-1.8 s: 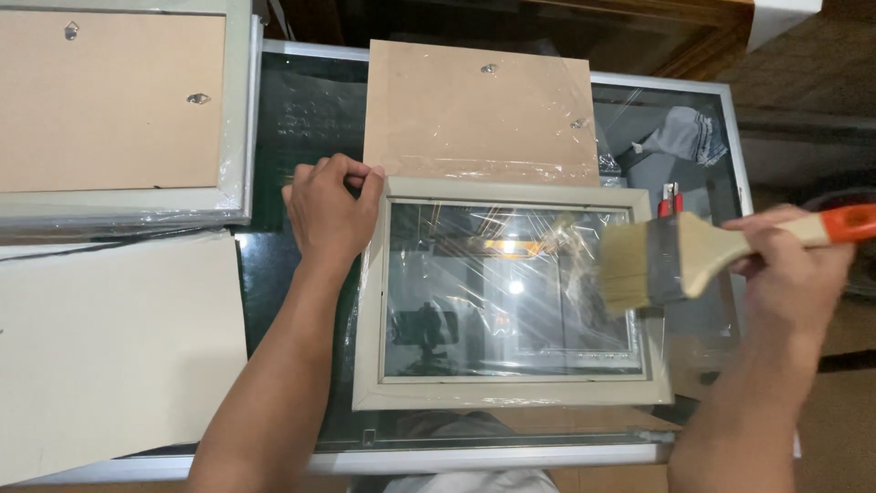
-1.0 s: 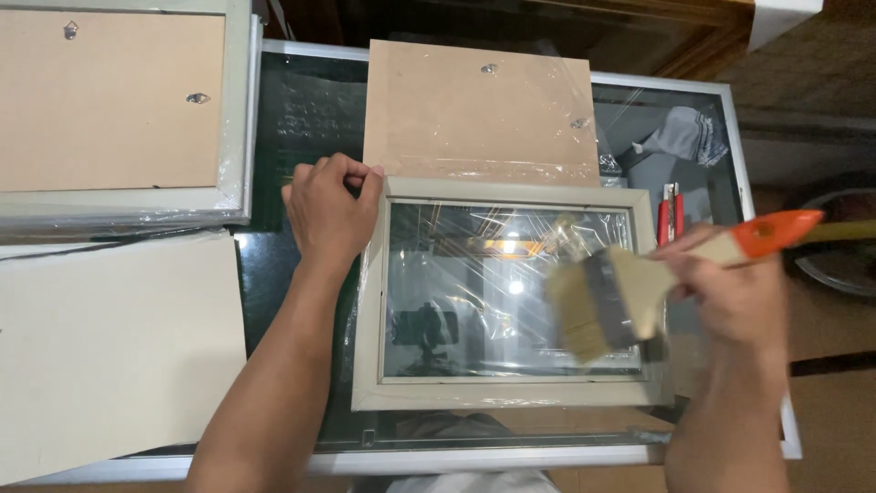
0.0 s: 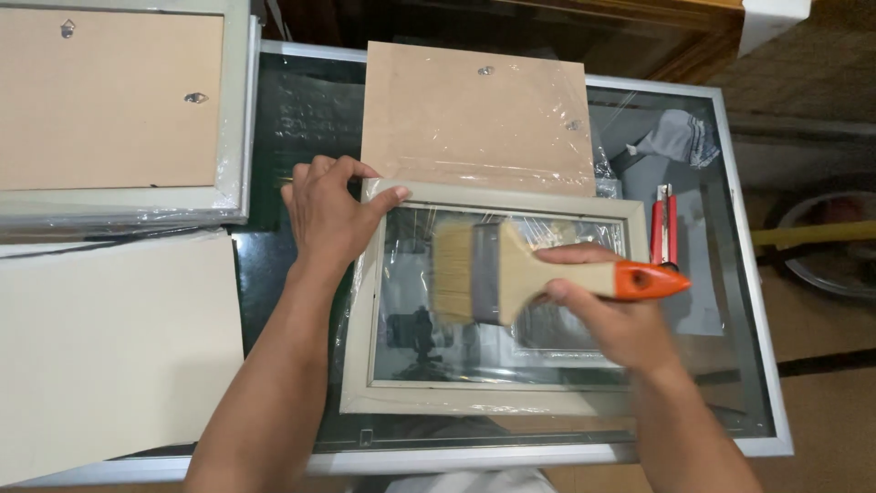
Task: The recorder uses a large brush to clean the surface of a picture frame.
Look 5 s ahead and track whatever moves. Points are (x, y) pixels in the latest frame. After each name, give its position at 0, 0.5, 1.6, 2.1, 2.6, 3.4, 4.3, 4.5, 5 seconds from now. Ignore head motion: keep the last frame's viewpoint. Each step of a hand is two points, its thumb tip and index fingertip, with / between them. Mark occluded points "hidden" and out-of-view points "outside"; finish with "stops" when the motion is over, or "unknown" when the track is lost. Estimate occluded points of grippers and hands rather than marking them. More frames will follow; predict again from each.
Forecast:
wide paintbrush with orange-tipped handle: (531, 275) (571, 247) (711, 270) (498, 304) (585, 260) (508, 237) (545, 240) (714, 263) (560, 248)
left hand: (398, 199)/(373, 184) (406, 195)/(372, 187) (407, 193)/(369, 186) (406, 193)/(368, 187) (402, 196)/(373, 184) (366, 178)/(364, 187) stops
right hand: (538, 284)/(535, 254) (597, 243)/(591, 230) (759, 252)/(749, 243) (525, 316)/(509, 288) (606, 243)/(602, 234) (564, 238)/(558, 224) (594, 232)/(591, 219) (803, 249)/(793, 245) (617, 234)/(611, 224)

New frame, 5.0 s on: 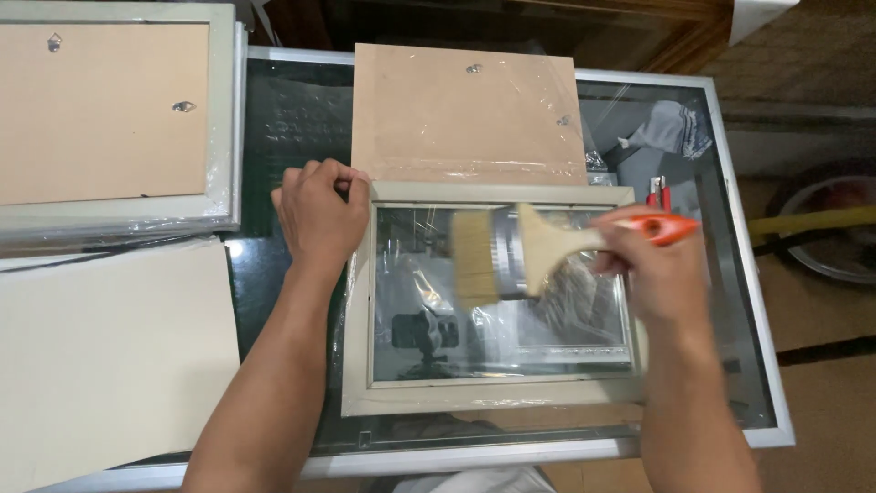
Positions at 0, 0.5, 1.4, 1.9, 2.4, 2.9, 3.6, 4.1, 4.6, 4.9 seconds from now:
wide paintbrush with orange-tipped handle: (550, 245) (499, 270) (544, 287) (562, 305) (704, 286) (498, 265) (534, 232) (698, 244) (543, 243) (707, 250)
left hand: (359, 179)/(356, 191) (362, 185)/(358, 187) (359, 183)/(356, 191) (359, 181)/(354, 191) (359, 181)/(354, 188) (356, 179)/(351, 188) (377, 190)/(360, 185) stops
right hand: (606, 229)/(600, 220) (549, 263)/(541, 248) (599, 266)/(589, 260) (609, 267)/(603, 267) (779, 251)/(769, 252) (545, 259)/(537, 251) (583, 224)/(581, 218) (774, 221)/(766, 222) (594, 233)/(592, 224) (788, 230)/(786, 230)

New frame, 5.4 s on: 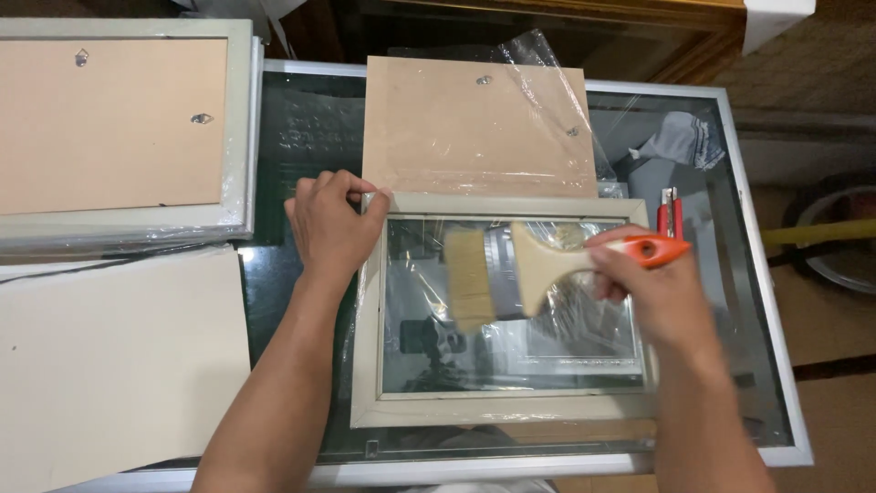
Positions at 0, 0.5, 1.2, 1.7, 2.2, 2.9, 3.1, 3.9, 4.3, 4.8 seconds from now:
wide paintbrush with orange-tipped handle: (545, 266) (577, 269) (610, 288) (706, 315) (491, 319) (507, 266) (618, 249) (428, 223) (704, 245) (487, 262)
left hand: (382, 201)/(369, 199) (380, 198)/(369, 202) (379, 197)/(370, 202) (379, 198)/(370, 203) (380, 196)/(371, 200) (384, 200)/(371, 198) (381, 196)/(370, 201) (367, 188)/(365, 198) stops
right hand: (593, 255)/(588, 246) (634, 250)/(627, 243) (668, 263)/(665, 254) (772, 281)/(756, 277) (535, 297)/(526, 294) (548, 270)/(548, 253) (679, 236)/(675, 232) (436, 196)/(450, 223) (752, 207)/(755, 227) (482, 276)/(465, 248)

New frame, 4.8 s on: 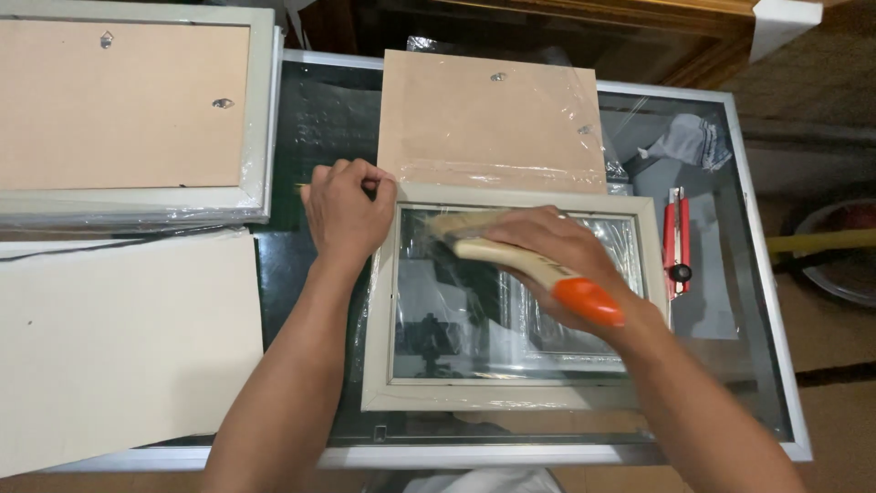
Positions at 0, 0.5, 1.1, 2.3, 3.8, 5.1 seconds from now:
wide paintbrush with orange-tipped handle: (504, 253) (476, 271) (522, 377) (607, 253) (341, 208) (405, 243)
left hand: (384, 182)/(382, 191) (398, 188)/(387, 188) (403, 189)/(388, 188) (407, 182)/(391, 191) (338, 198)/(335, 176) (404, 240)/(409, 225)
right hand: (498, 268)/(484, 239) (477, 294)/(472, 281) (528, 407)/(543, 384) (602, 265)/(594, 248) (687, 210)/(685, 201) (632, 231)/(632, 194)

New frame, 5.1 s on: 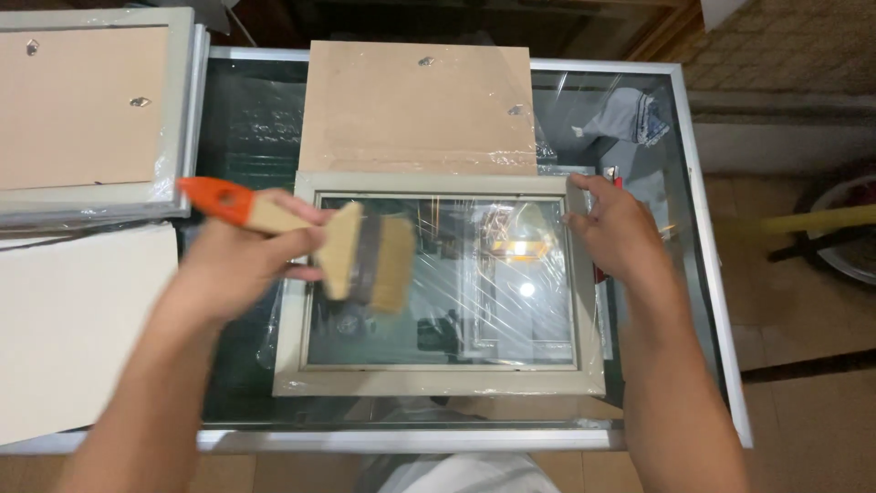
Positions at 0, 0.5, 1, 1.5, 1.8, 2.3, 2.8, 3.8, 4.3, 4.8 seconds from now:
wide paintbrush with orange-tipped handle: (318, 241) (450, 286) (370, 276) (648, 227) (467, 237) (639, 253) (414, 323) (590, 323) (519, 339) (473, 339)
left hand: (315, 238)/(322, 223) (445, 291)/(455, 277) (371, 275)/(370, 229) (313, 177)/(310, 173) (328, 185)/(323, 183) (330, 181)/(317, 188) (329, 181)/(315, 191) (330, 179)/(317, 190) (333, 181)/(319, 190) (324, 176)/(321, 191)
right hand: (574, 223)/(576, 184) (578, 222)/(579, 184) (464, 302)/(450, 226) (686, 211)/(670, 190) (492, 240)/(490, 212) (707, 247)/(681, 231) (431, 343)/(432, 319) (599, 348)/(579, 322) (521, 356)/(511, 335) (479, 357)/(463, 338)

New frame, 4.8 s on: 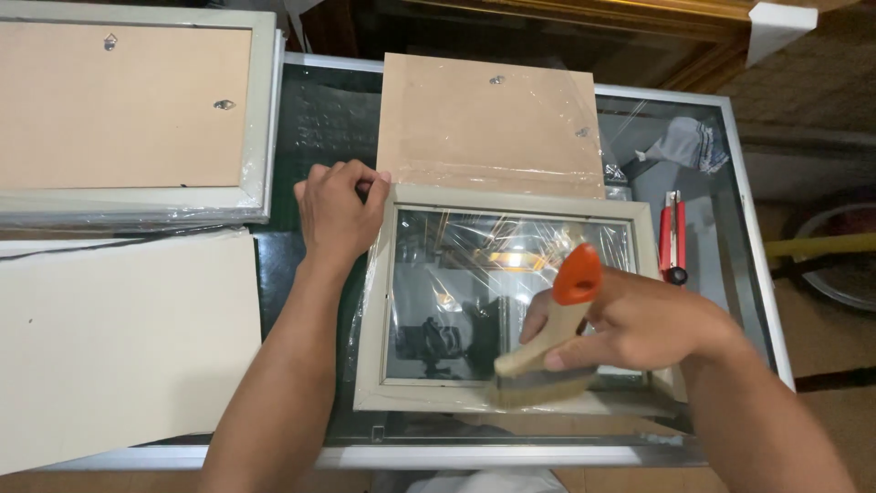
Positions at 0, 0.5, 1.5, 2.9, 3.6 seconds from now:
wide paintbrush with orange-tipped handle: (547, 345) (511, 351) (435, 226) (555, 284) (652, 245)
right hand: (558, 363)/(535, 344) (519, 373)/(497, 344) (446, 243)/(443, 220) (558, 301)/(535, 286) (652, 266)/(645, 238)

